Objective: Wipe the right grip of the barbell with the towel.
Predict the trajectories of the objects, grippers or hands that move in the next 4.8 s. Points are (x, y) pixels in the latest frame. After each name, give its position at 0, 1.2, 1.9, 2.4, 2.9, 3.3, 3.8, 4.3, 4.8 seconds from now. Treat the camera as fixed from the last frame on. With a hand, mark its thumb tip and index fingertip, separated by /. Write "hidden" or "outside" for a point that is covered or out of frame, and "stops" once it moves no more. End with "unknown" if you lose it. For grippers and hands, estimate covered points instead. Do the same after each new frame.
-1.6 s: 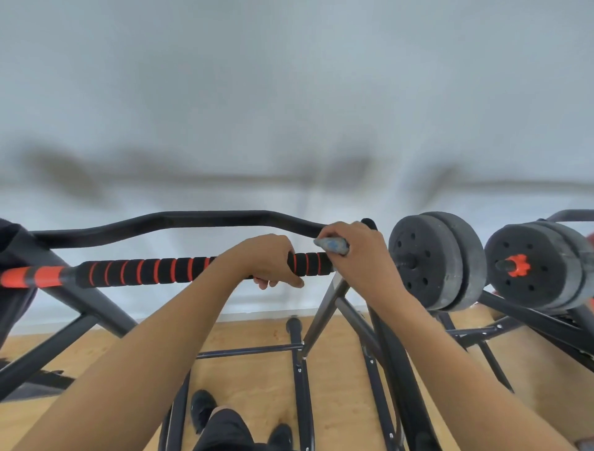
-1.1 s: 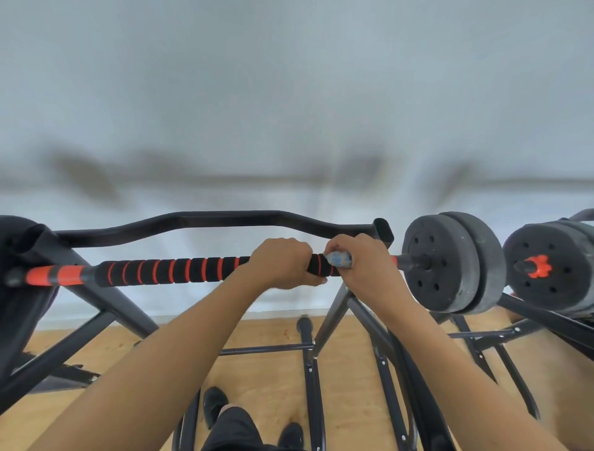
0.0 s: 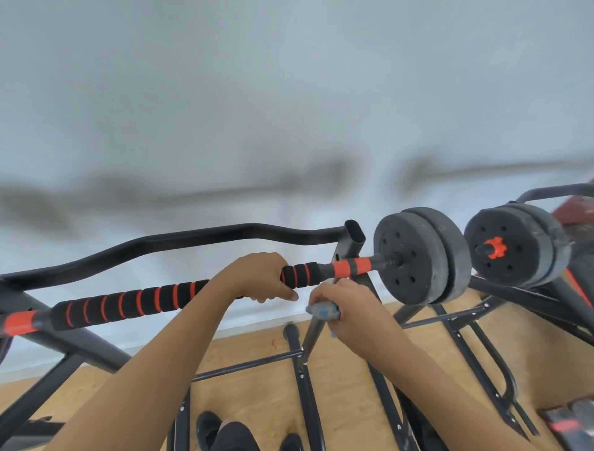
blue-grey towel: (324, 311) (362, 271) (321, 279) (349, 287) (363, 294) (362, 302) (380, 302) (373, 309) (389, 315)
barbell with black and red grip: (204, 293) (187, 302) (187, 306) (185, 318) (186, 326) (180, 331) (181, 333) (183, 338) (180, 344)
left hand: (296, 294)/(284, 284) (280, 302)/(282, 286) (277, 313)/(286, 279) (271, 335)/(292, 311) (279, 337)/(289, 305) (271, 338)/(290, 314) (284, 341)/(294, 319) (280, 338)/(293, 331) (270, 347)/(263, 321)
right hand: (326, 314)/(311, 301) (373, 287)/(366, 266) (332, 300)/(318, 278) (359, 315)/(346, 288) (368, 319)/(363, 291) (368, 327)/(361, 303) (382, 329)/(384, 301) (375, 326)/(370, 314) (393, 335)/(391, 314)

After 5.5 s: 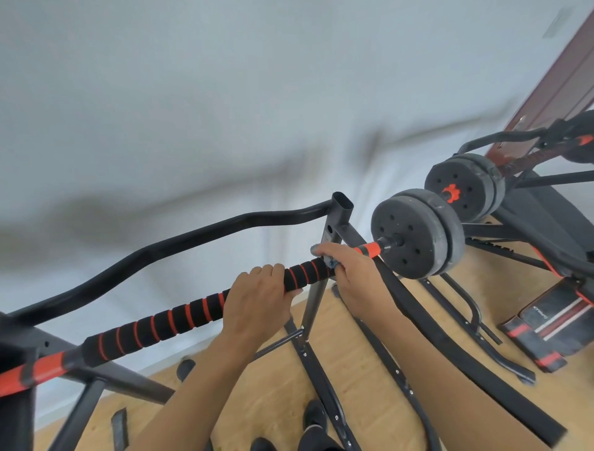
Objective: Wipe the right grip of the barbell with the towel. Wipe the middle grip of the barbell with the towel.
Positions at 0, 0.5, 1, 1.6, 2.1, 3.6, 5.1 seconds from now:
blue-grey towel: (324, 255) (318, 246) (579, 324) outside outside (593, 163) (492, 174)
barbell with black and red grip: (221, 305) (215, 287) outside stops
left hand: (298, 293)/(280, 284) (294, 273)/(276, 262) (514, 332)/(511, 285) outside outside (570, 147)/(566, 144) (500, 178)/(492, 168)
right hand: (336, 264)/(318, 253) (334, 256)/(313, 241) outside/(584, 320) outside outside outside/(581, 154) (525, 171)/(515, 170)

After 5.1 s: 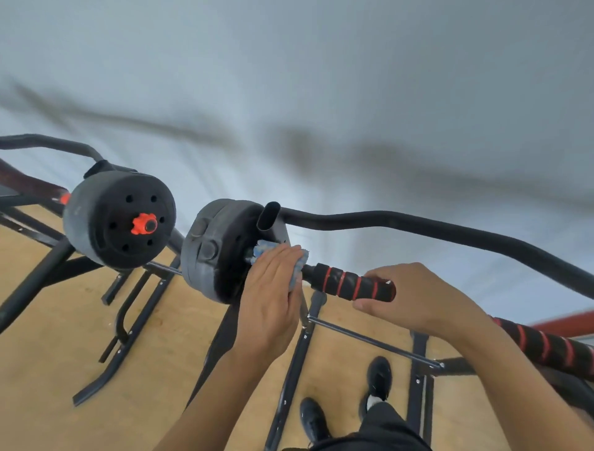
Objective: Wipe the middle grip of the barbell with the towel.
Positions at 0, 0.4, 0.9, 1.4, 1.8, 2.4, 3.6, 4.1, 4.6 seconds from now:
blue-grey towel: (277, 257) (255, 250) (269, 267) (278, 280) (259, 283) (272, 301) (296, 375) (347, 395) (319, 304)
barbell with black and red grip: (436, 305) (445, 321) (452, 335) (454, 347) (447, 357) (439, 380) (440, 395) (440, 395) (415, 363)
left hand: (297, 275)/(303, 253) (273, 281)/(283, 255) (280, 302)/(299, 284) (295, 324)/(310, 299) (286, 316)/(298, 305) (291, 352)/(303, 321) (287, 352)/(297, 339) (284, 335)/(294, 295) (293, 295)/(282, 309)
right hand: (354, 303)/(366, 292) (350, 310)/(362, 288) (352, 331)/(378, 323) (355, 332)/(379, 319) (360, 347)/(382, 334) (349, 380)/(372, 345) (338, 352)/(344, 304) (322, 370)/(334, 371) (314, 305)/(305, 304)

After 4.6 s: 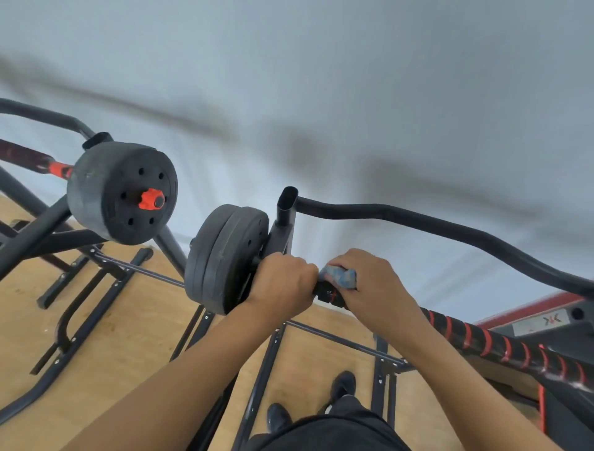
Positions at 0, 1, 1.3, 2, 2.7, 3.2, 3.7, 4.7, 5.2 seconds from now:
blue-grey towel: (339, 277) (351, 278) (347, 266) (344, 274) (340, 290) (338, 292) (356, 256) (355, 275) (355, 280)
barbell with black and red grip: (427, 322) (436, 315) (440, 314) (434, 302) (432, 293) (430, 290) (431, 291) (432, 312) (435, 321)
left hand: (308, 273)/(299, 285) (312, 280)/(309, 271) (313, 278)/(308, 274) (312, 272)/(303, 271) (320, 261)/(313, 260) (319, 258)/(313, 256) (341, 278)/(334, 254) (330, 292)/(333, 273) (334, 295)/(320, 290)
right hand: (335, 278)/(325, 278) (346, 278)/(335, 273) (351, 268)/(342, 275) (347, 278)/(336, 271) (342, 293)/(328, 276) (332, 296)/(323, 277) (347, 261)/(344, 253) (335, 271)/(346, 277) (333, 281)/(350, 287)

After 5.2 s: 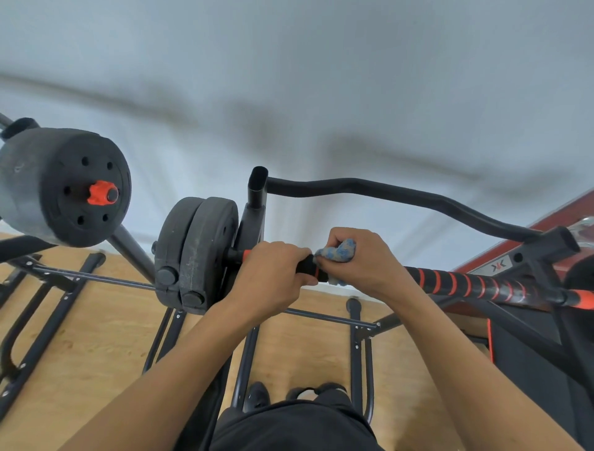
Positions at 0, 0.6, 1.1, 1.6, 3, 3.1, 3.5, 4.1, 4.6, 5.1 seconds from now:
blue-grey towel: (337, 253) (336, 276) (333, 250) (343, 287) (340, 258) (340, 264) (335, 279) (351, 251) (334, 261) (350, 258)
barbell with black and red grip: (413, 280) (414, 296) (415, 299) (418, 300) (413, 277) (412, 275) (408, 272) (408, 266) stops
left hand: (317, 270)/(303, 268) (312, 290)/(304, 286) (310, 307)/(310, 288) (300, 292)/(299, 285) (303, 267)/(299, 256) (302, 263)/(299, 255) (315, 279)/(301, 261) (314, 265)/(303, 250) (301, 256)/(298, 255) (313, 256)/(304, 247)
right hand: (316, 257)/(333, 260) (315, 280)/(333, 282) (324, 258)/(332, 259) (337, 288)/(324, 293) (337, 263)/(324, 262) (340, 269)/(324, 257) (343, 293)/(333, 260) (356, 256)/(348, 232) (333, 259)/(326, 251) (351, 257)/(349, 267)

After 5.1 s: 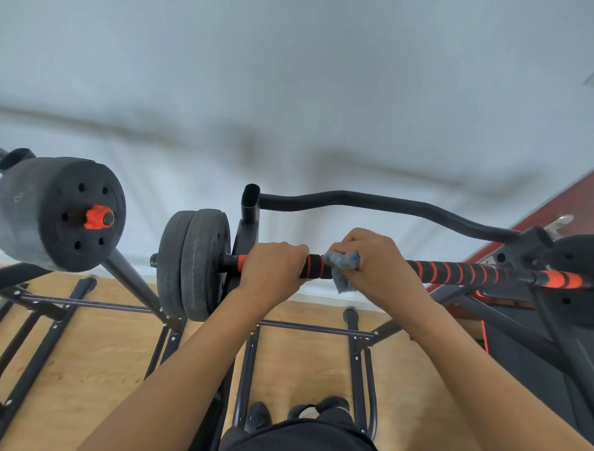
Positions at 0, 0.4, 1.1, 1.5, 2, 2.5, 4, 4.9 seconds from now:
blue-grey towel: (342, 266) (330, 260) (332, 252) (333, 278) (326, 253) (343, 252) (348, 236) (347, 262)
barbell with black and red grip: (397, 271) (397, 268) (396, 261) (393, 254) (394, 252) (393, 251) (395, 259) (396, 258)
left hand: (306, 267)/(297, 258) (297, 268)/(295, 259) (300, 253)/(295, 252) (307, 252)/(300, 246) (307, 245)/(298, 248) (312, 252)/(306, 240) (318, 258)/(309, 247) (325, 274)/(312, 266)
right hand: (343, 265)/(342, 275) (328, 267)/(326, 259) (326, 260)/(329, 252) (331, 278)/(319, 265) (322, 256)/(321, 246) (335, 251)/(329, 243) (331, 236)/(331, 235) (348, 265)/(329, 250)

